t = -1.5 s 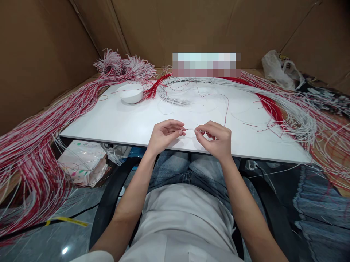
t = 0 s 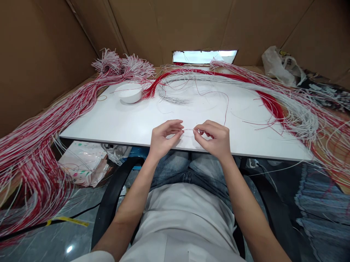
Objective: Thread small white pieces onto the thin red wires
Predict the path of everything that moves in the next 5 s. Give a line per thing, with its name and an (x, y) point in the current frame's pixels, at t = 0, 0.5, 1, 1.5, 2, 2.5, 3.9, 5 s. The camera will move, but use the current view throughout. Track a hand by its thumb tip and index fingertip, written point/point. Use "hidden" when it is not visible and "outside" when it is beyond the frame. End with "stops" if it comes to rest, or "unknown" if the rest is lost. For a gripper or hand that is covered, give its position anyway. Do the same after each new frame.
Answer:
thin red wire: (190, 130) (189, 131) (187, 132) (206, 114) (203, 116) (199, 119) (187, 129) (186, 131)
left hand: (185, 134)/(183, 122) (184, 135)/(182, 121) (184, 138)/(182, 121) (189, 130)/(192, 123) (192, 122)/(194, 125) (182, 124)/(184, 126) (180, 132)/(177, 128) (179, 132)/(177, 127)
right hand: (196, 131)/(194, 134) (195, 132)/(192, 135) (193, 135)/(189, 136) (213, 119)/(211, 119) (209, 119)/(207, 120) (205, 121)/(203, 123) (194, 130)/(191, 132) (193, 133)/(190, 136)

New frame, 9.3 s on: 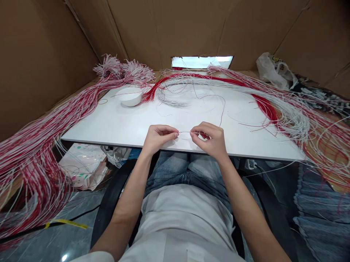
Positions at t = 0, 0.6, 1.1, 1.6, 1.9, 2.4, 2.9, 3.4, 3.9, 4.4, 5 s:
left hand: (180, 135)/(178, 132) (178, 136)/(178, 132) (179, 135)/(178, 132) (177, 133)/(176, 133) (178, 133)/(176, 132) (173, 127)/(171, 125) (173, 127)/(171, 125) (175, 128)/(173, 127) (178, 132)/(177, 131) (179, 135)/(178, 134) (175, 130)/(174, 128)
right hand: (194, 134)/(191, 136) (194, 134)/(191, 136) (194, 134)/(192, 136) (192, 133)/(190, 135) (190, 137)/(188, 132) (199, 137)/(194, 117) (193, 133)/(190, 121) (194, 133)/(192, 133) (186, 136)/(184, 130) (186, 135)/(185, 136) (191, 132)/(188, 134)

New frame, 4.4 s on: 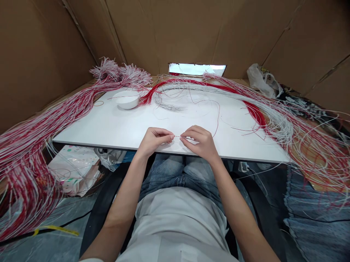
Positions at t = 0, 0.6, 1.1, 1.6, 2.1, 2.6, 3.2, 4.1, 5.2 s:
left hand: (175, 138)/(175, 137) (172, 134)/(170, 131) stops

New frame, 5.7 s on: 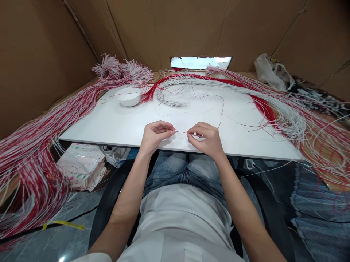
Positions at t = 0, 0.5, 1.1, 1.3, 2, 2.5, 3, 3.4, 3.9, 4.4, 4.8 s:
thin red wire: (184, 132) (189, 126) (202, 114) (197, 118) (186, 131) stops
left hand: (176, 134)/(173, 129) (188, 138)/(187, 121) (194, 126)/(197, 129) (189, 128)/(189, 127) (177, 131)/(175, 125) (177, 130)/(176, 126) stops
right hand: (190, 134)/(187, 137) (195, 128)/(192, 130) (206, 120)/(205, 121) (203, 123)/(200, 124) (192, 134)/(190, 136) stops

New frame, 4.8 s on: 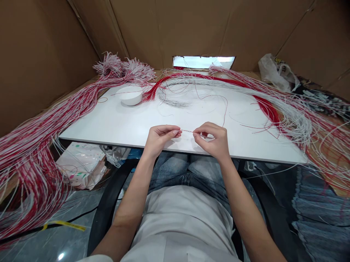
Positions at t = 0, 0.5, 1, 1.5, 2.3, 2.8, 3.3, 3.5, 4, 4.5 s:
left hand: (180, 132)/(179, 129) (180, 132)/(179, 128) (180, 132)/(180, 128) (181, 132)/(180, 128) (182, 131)/(181, 127) (182, 134)/(181, 127) (183, 135)/(181, 129) (183, 136)/(181, 130) (184, 135)/(181, 129) (185, 137)/(184, 135)

